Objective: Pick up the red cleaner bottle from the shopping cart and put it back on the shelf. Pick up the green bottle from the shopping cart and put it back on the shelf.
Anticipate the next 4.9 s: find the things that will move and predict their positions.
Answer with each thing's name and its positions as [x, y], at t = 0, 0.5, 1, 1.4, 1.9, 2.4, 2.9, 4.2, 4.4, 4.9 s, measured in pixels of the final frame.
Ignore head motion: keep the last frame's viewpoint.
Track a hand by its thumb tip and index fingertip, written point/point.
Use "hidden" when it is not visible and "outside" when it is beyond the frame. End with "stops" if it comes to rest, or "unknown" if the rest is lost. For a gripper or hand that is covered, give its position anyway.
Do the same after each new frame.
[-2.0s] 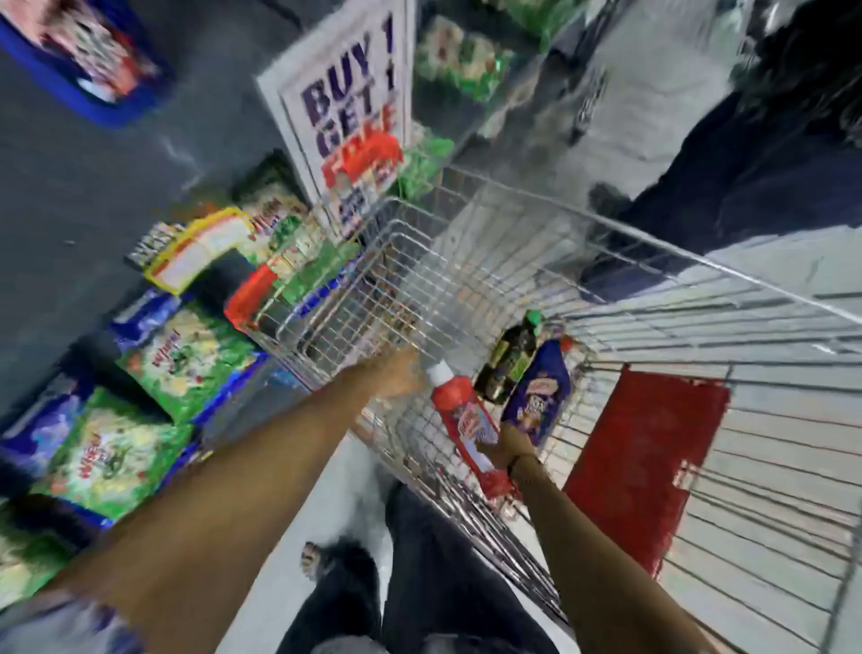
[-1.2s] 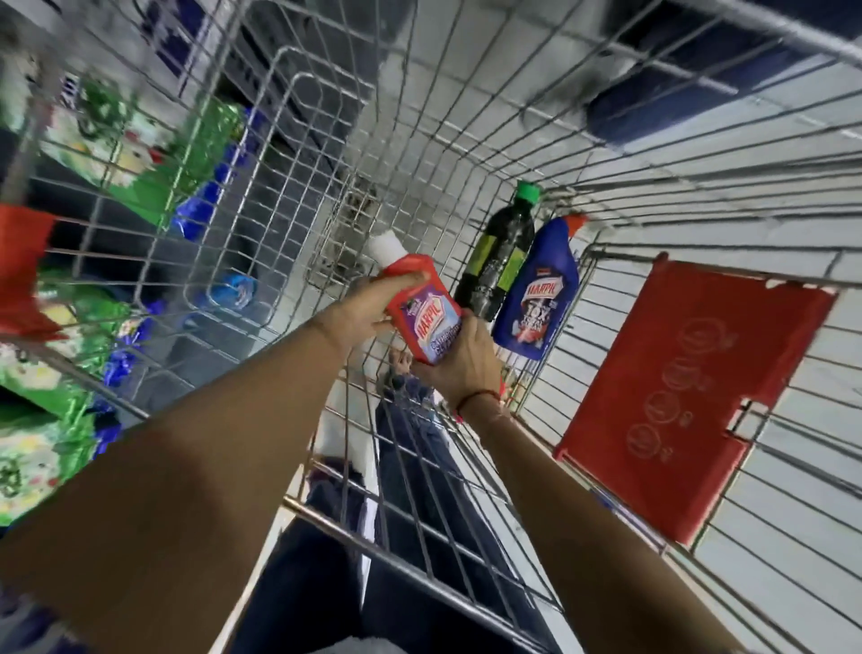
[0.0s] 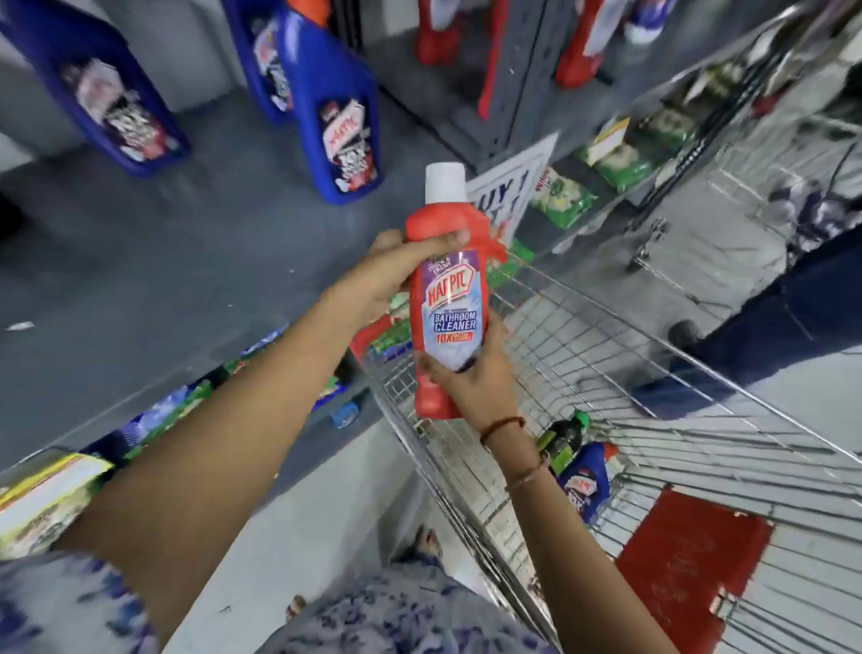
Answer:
red Harpic cleaner bottle: [448, 297] [69, 305] outside outside outside outside stops
dark green Sunny bottle: [560, 442] [560, 442] [560, 442] [560, 442] [560, 442] [560, 442] [560, 442] [523, 404] [509, 389] [339, 348]
left hand: [466, 246]/[458, 252] [85, 274]/[51, 234] outside outside outside [151, 453]/[170, 453] [503, 452]/[499, 444] [537, 358]/[527, 362] [527, 332]/[515, 337] [331, 257]/[327, 275]
right hand: [417, 360]/[459, 317] [148, 395]/[177, 323] outside outside outside [234, 463]/[241, 434] [523, 498]/[538, 500] [529, 428]/[498, 422] [515, 417]/[480, 409] [332, 417]/[349, 380]

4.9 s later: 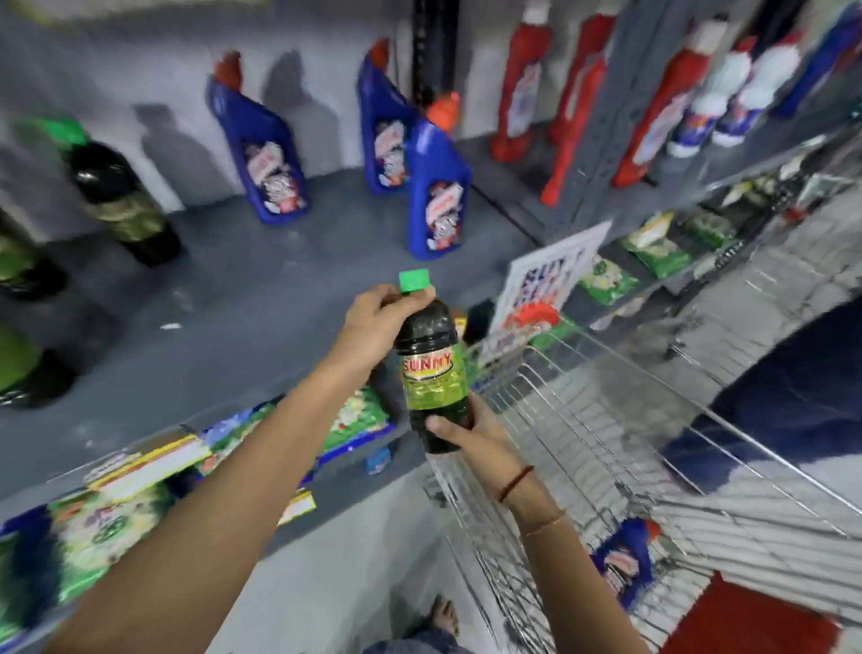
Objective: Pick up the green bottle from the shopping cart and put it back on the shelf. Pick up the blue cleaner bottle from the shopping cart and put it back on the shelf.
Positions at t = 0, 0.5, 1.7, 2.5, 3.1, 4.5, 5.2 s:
dark green Sunny bottle: [431, 367] [128, 297] hidden hidden hidden hidden [147, 281]
blue Harpic cleaner bottle: [624, 562] [624, 562] [624, 562] [624, 556] [625, 556] [530, 326] [308, 221]
left hand: [436, 293]/[428, 308] [98, 221]/[87, 229] [543, 486]/[542, 466] [597, 522]/[593, 528] [643, 545]/[621, 546] [529, 306]/[523, 297] [302, 222]/[287, 201]
right hand: [416, 427]/[427, 400] [140, 365]/[175, 323] [579, 529]/[586, 529] [592, 565]/[623, 594] [585, 552]/[618, 586] [491, 383]/[531, 350] [299, 287]/[337, 247]

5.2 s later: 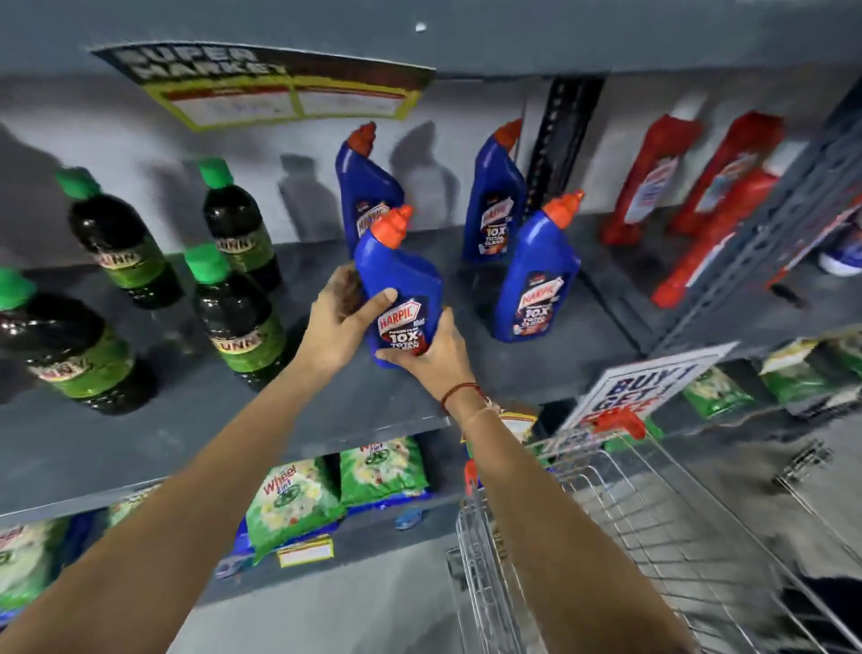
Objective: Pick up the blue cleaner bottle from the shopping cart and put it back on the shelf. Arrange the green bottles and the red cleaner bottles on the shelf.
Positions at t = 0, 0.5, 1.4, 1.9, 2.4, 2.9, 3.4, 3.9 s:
left hand: [393, 295]/[384, 273] [392, 364]/[379, 344] [343, 404]/[348, 389] [254, 392]/[239, 357] [244, 387]/[230, 349] [15, 455]/[16, 446] outside outside
right hand: [374, 353]/[421, 317] [413, 362]/[425, 325] [411, 375]/[422, 355] [265, 382]/[286, 333] [255, 376]/[272, 328] [152, 437]/[154, 432] outside outside

